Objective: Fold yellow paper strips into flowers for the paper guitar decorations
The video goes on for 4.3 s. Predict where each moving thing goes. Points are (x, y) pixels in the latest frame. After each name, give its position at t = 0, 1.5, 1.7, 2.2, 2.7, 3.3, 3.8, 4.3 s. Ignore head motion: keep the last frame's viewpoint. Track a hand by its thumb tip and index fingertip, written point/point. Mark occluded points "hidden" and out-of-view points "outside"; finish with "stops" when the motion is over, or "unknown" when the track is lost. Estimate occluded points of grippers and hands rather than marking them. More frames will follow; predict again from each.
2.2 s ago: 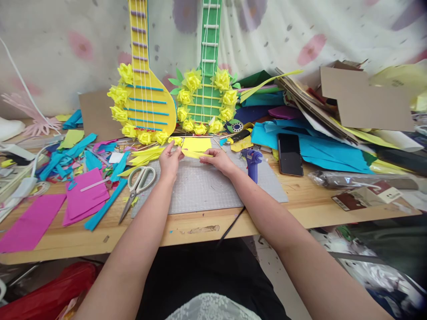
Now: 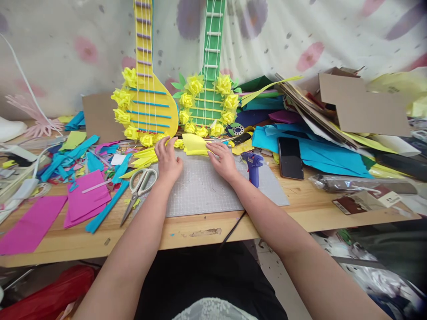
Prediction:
yellow paper sheet: (195, 144) (198, 160) stops
left hand: (178, 159)/(178, 140) (188, 164)/(192, 158) (189, 165)/(191, 158) (189, 162)/(184, 152) (188, 162)/(182, 151) (189, 161)/(182, 153) (192, 162)/(190, 161) (195, 165)/(189, 161)
right hand: (208, 152)/(202, 145) (214, 163)/(209, 162) (210, 163)/(208, 161) (209, 162)/(210, 153) (211, 162)/(210, 153) (211, 161)/(208, 158) (205, 161)/(208, 160) (208, 164)/(209, 159)

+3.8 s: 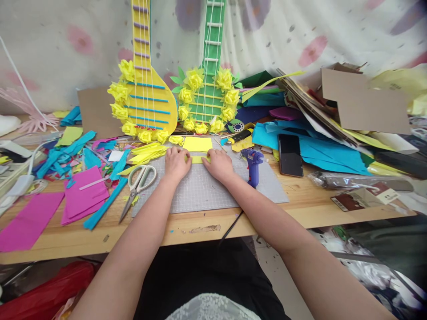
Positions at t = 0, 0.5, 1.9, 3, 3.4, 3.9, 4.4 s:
left hand: (191, 158)/(190, 158) (195, 161)/(188, 158) (189, 147)/(187, 146) (190, 164)/(192, 163) (190, 164)/(192, 163) (193, 162)/(191, 163) (197, 162)/(195, 161)
right hand: (204, 158)/(208, 157) (208, 161)/(209, 156) (204, 151)/(198, 155) (199, 162)/(200, 164) (199, 161)/(201, 163) (199, 161)/(201, 163) (204, 160)/(200, 157)

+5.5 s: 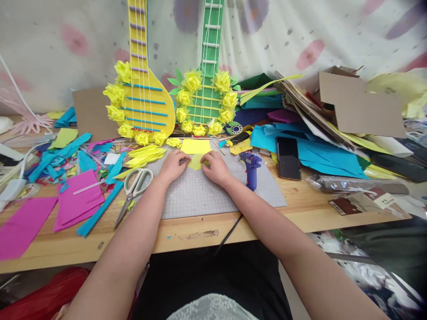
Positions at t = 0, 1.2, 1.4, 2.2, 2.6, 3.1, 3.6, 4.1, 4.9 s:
left hand: (185, 162)/(191, 161) (188, 168)/(194, 161) (192, 167)/(194, 159) (192, 166)/(192, 156) (193, 166)/(192, 166) (195, 168)/(192, 166) (194, 165)/(192, 165) stops

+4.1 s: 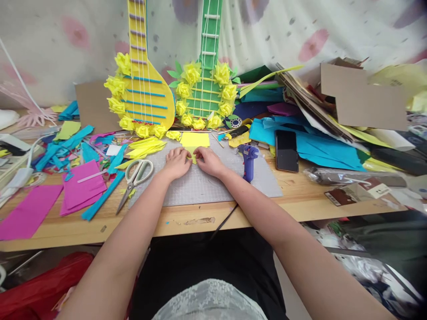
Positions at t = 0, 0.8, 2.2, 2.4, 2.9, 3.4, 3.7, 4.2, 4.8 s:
left hand: (191, 160)/(190, 157) (189, 158)/(190, 158) (183, 158)/(185, 146) (184, 159)/(188, 145) (180, 161)/(184, 146) (181, 157)/(182, 149) (189, 161)/(193, 148) (188, 163)/(190, 151) (187, 160)/(189, 157)
right hand: (200, 160)/(194, 156) (196, 159)/(193, 156) (199, 161)/(196, 151) (195, 162)/(193, 153) (207, 156)/(201, 145) (197, 158)/(190, 150) (201, 151)/(194, 148) (201, 158)/(194, 156) (196, 158)/(194, 154)

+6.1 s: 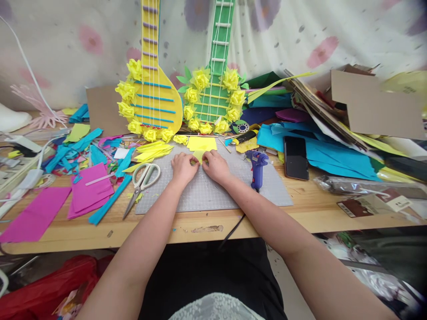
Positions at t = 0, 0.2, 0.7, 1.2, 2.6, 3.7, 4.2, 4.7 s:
left hand: (198, 163)/(197, 163) (198, 163)/(197, 161) (193, 156)/(195, 155) (187, 157)/(191, 155) (198, 162)/(198, 153) (196, 162)/(196, 162) (195, 162)/(196, 162) (179, 160)/(186, 149)
right hand: (205, 162)/(202, 160) (209, 161)/(203, 160) (211, 160)/(204, 159) (214, 159)/(207, 156) (204, 165)/(202, 157) stops

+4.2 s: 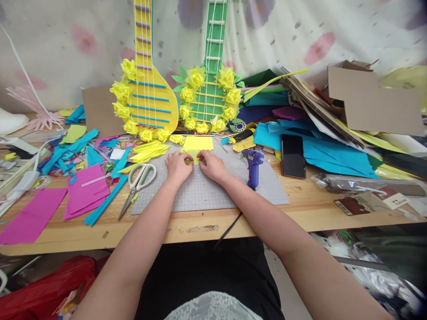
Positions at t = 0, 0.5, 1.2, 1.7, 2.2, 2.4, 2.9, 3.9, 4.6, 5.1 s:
left hand: (191, 162)/(192, 161) (175, 160)/(182, 149) (183, 160)/(185, 155) (187, 162)/(186, 163) (188, 161)/(186, 162) (188, 161)/(186, 162) (187, 161)/(187, 160) (180, 161)/(181, 151) (193, 159)/(194, 152) (196, 143)/(196, 147)
right hand: (202, 162)/(197, 158) (201, 162)/(197, 158) (203, 160)/(197, 157) (204, 161)/(201, 156) (202, 159)/(201, 153) (202, 159)/(200, 154) (203, 159)/(200, 158) (205, 162)/(201, 159) (217, 157)/(211, 148) (217, 152)/(214, 146)

